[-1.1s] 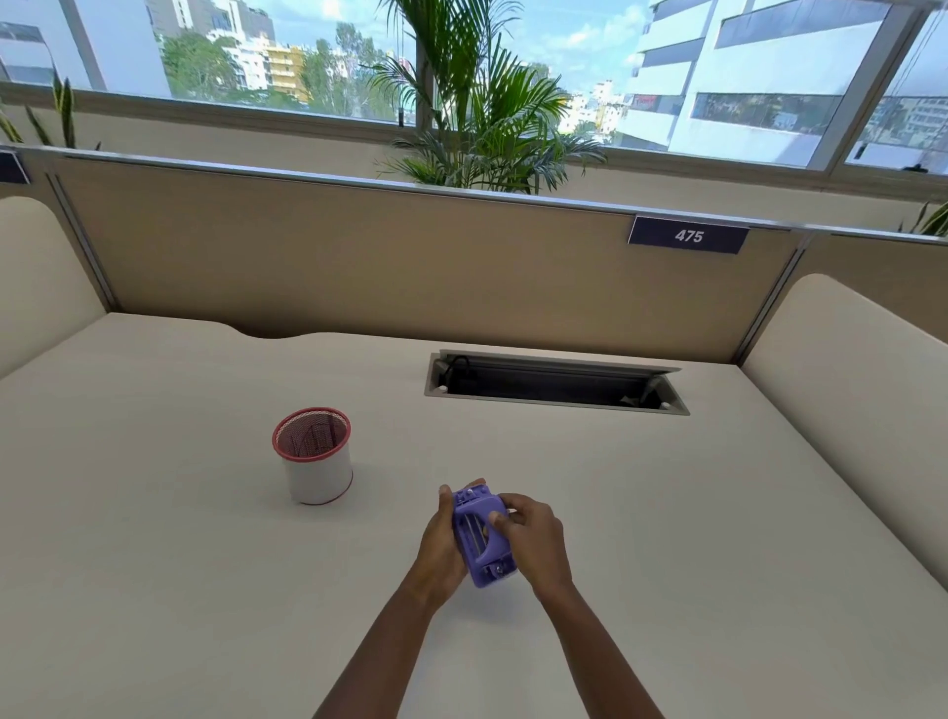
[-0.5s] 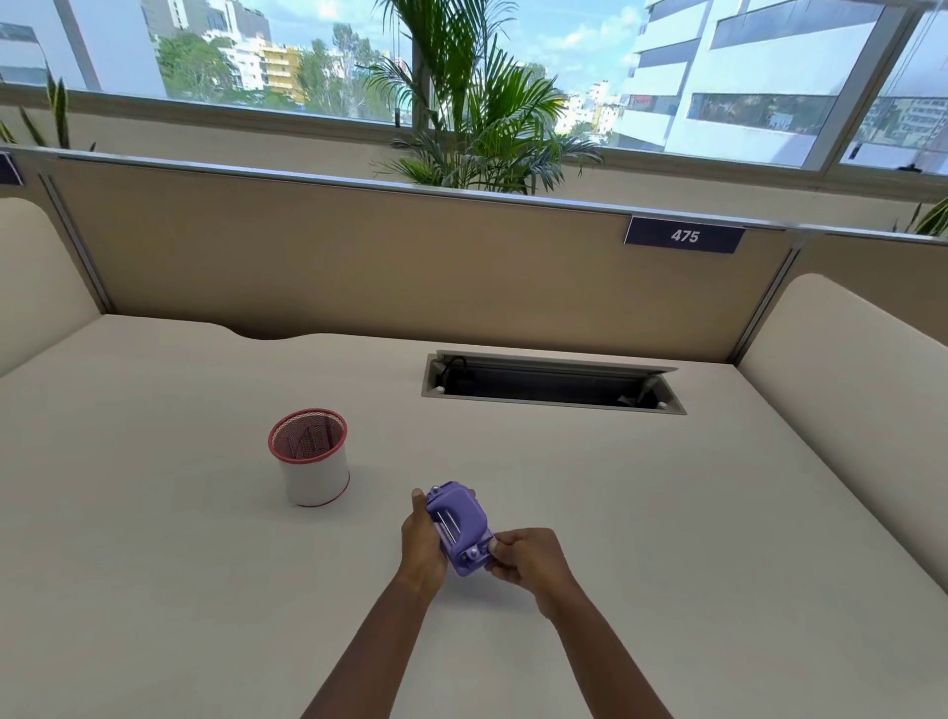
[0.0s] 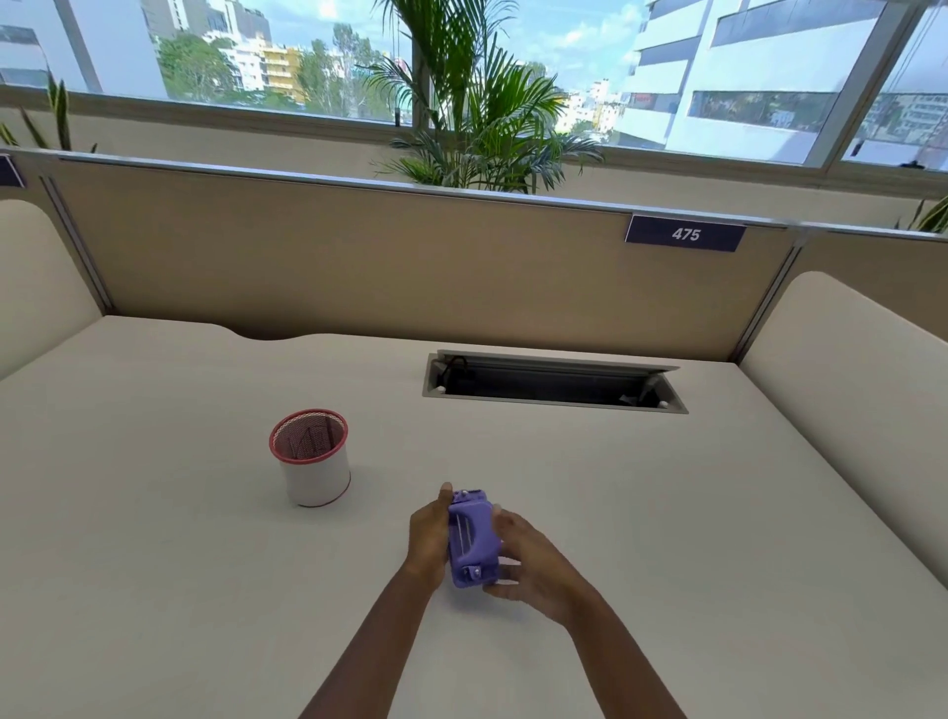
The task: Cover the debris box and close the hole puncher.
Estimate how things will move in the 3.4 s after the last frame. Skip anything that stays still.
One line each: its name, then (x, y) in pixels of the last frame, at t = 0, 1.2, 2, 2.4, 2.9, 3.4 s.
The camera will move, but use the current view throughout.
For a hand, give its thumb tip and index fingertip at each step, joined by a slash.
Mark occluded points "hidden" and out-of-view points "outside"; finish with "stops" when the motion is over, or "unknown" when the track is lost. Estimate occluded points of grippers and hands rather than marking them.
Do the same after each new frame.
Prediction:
purple hole puncher: (472, 538) (517, 525) (581, 533) stops
left hand: (446, 486)/(469, 499) (500, 562)/(514, 555) (472, 537)/(467, 495) (455, 517)/(442, 548) (452, 523)/(424, 486) (456, 525)/(434, 477)
right hand: (485, 516)/(475, 518) (521, 521)/(523, 521) (587, 523)/(597, 528) (566, 494)/(585, 482) (504, 539)/(524, 496) (496, 527)/(525, 496)

